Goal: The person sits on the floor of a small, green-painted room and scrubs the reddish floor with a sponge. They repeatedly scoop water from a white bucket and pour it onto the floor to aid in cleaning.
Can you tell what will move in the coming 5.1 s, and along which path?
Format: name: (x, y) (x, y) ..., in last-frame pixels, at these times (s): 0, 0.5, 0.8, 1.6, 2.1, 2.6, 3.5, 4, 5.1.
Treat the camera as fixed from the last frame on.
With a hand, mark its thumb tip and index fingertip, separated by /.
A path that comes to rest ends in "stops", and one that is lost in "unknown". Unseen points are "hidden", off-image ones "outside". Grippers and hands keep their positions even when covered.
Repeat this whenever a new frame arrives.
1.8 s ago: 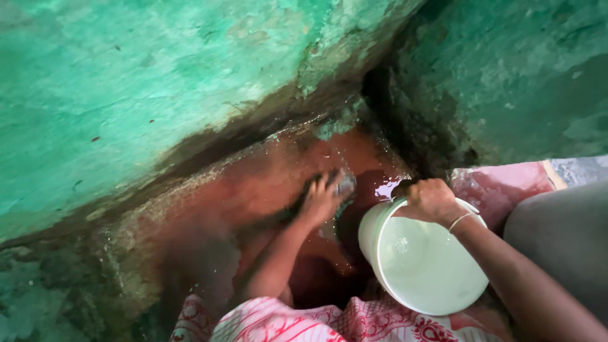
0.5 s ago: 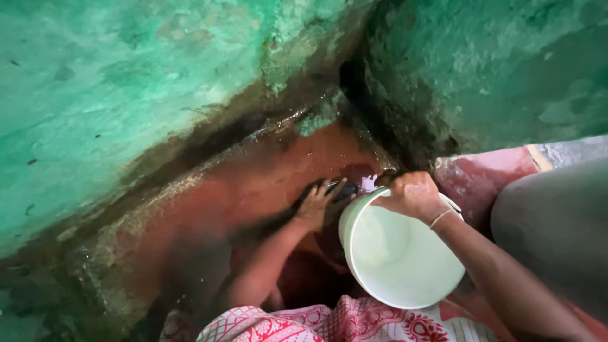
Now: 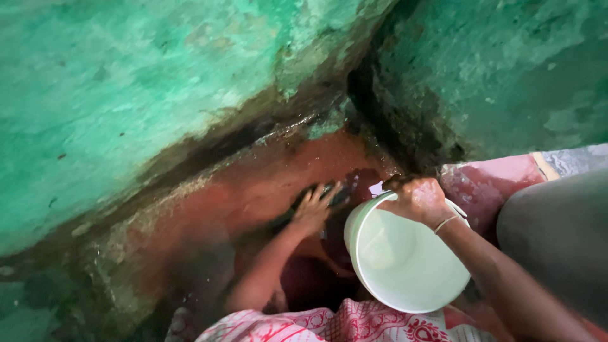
dark grey scrubbing sponge: (333, 195) (296, 156) (302, 208) (164, 235) (272, 163) (317, 160) (210, 186) (281, 170) (321, 191)
left hand: (323, 220)/(332, 208) (306, 182)/(310, 158) (293, 226)/(304, 210) (217, 207)/(192, 199) (283, 176)/(271, 167) (311, 179)/(306, 155) (245, 192)/(228, 186) (287, 191)/(283, 166) (310, 209)/(322, 194)

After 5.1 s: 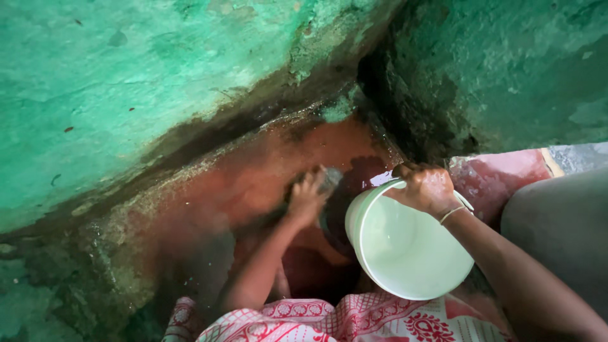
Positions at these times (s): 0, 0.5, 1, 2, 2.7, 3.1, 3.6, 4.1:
dark grey scrubbing sponge: (328, 180) (327, 191) (323, 185) (303, 145) (325, 171) (284, 127) (317, 156) (307, 210)
left hand: (315, 197)/(329, 182) (325, 207)/(333, 193) (313, 210)/(330, 193) (309, 174)/(312, 158) (315, 193)/(330, 173) (297, 155)/(299, 129) (314, 181)/(323, 159) (302, 224)/(321, 206)

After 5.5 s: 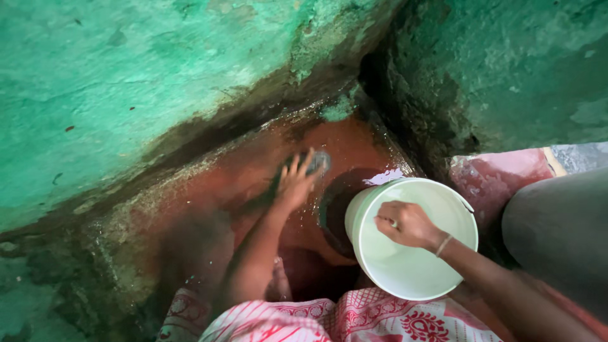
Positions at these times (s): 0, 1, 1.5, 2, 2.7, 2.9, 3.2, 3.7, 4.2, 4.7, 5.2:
dark grey scrubbing sponge: (314, 163) (337, 174) (320, 151) (318, 192) (322, 192) (341, 141) (340, 182) (355, 158) (325, 118) (293, 138) (316, 141)
left hand: (310, 187)/(325, 166) (319, 193)/(347, 176) (316, 177)/(331, 154) (311, 213)/(333, 196) (315, 214)/(335, 200) (330, 165)/(353, 145) (329, 205)/(354, 183) (345, 181)/(365, 159) (331, 146)/(338, 116) (316, 153)/(305, 135) (342, 148)/(326, 129)
right hand: (380, 222)/(381, 220) (376, 196)/(360, 185) (393, 191)/(419, 184) (394, 192)/(421, 185) (391, 188)/(420, 190) stops

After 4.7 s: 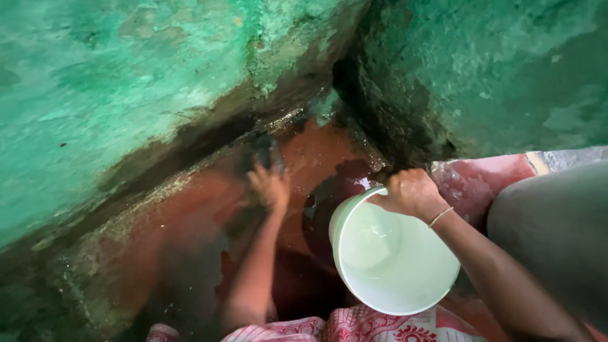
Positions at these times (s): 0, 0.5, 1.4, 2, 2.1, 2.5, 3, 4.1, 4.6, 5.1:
dark grey scrubbing sponge: (267, 155) (289, 156) (335, 144) (301, 196) (281, 195) (304, 209) (268, 186) (247, 204) (297, 191) (178, 225)
left hand: (292, 167)/(279, 151) (317, 161)/(299, 143) (329, 169)/(328, 148) (294, 216)/(305, 193) (279, 212)/(284, 187) (304, 221)/(307, 211) (270, 198)/(258, 184) (257, 225)/(249, 199) (299, 214)/(297, 183) (233, 220)/(215, 203)
right hand: (368, 201)/(399, 196) (369, 201)/(399, 199) (367, 198)/(396, 197) (362, 200)/(393, 195) (362, 200)/(393, 194) (362, 199)/(392, 192) (365, 199)/(393, 192) (360, 211)/(356, 220) (323, 236)/(304, 233) (367, 205)/(394, 187)

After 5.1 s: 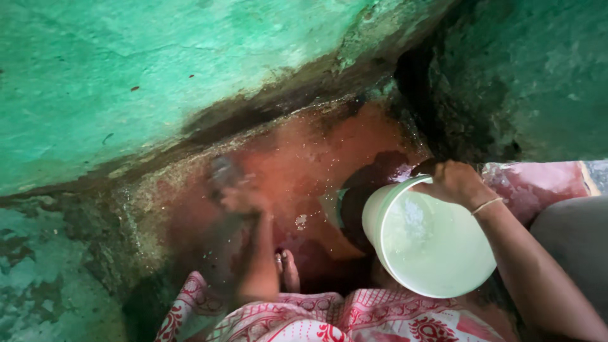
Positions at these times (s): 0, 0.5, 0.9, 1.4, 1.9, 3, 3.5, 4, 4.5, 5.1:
dark grey scrubbing sponge: (224, 176) (279, 148) (352, 156) (263, 146) (268, 143) (335, 142) (277, 136) (267, 134) (341, 145) (366, 156)
left hand: (274, 183)/(261, 163) (297, 172)/(289, 156) (343, 172)/(345, 154) (292, 155)/(274, 143) (282, 149)/(266, 139) (334, 170)/(334, 149) (301, 153)/(289, 130) (290, 152)/(272, 130) (334, 163)/(343, 141) (354, 176)/(369, 154)
right hand: (414, 191)/(443, 180) (416, 186)/(443, 177) (412, 185)/(439, 186) (411, 184)/(439, 187) (409, 183)/(439, 188) (411, 182)/(438, 186) (411, 183)/(436, 187) (413, 181)/(428, 177) (411, 181)/(434, 184) (409, 182)/(432, 184)

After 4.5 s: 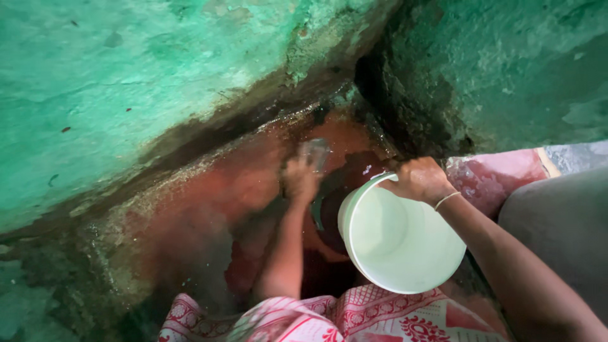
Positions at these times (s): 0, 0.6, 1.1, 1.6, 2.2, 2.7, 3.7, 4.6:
dark grey scrubbing sponge: (314, 155) (339, 163) (228, 166) (247, 148) (281, 133) (274, 155) (303, 169) (332, 165)
left hand: (310, 173)/(315, 150) (330, 184)/(341, 161) (250, 171)/(241, 177) (272, 163)/(259, 142) (299, 158)/(291, 130) (286, 177)/(282, 152) (293, 187)/(308, 167) (317, 184)/(326, 162)
right hand: (380, 183)/(403, 184) (379, 185)/(402, 184) (379, 184)/(396, 178) (380, 184)/(394, 175) (380, 185)/(399, 179) (380, 184)/(390, 174) (378, 183)/(390, 171) (379, 182)/(395, 175)

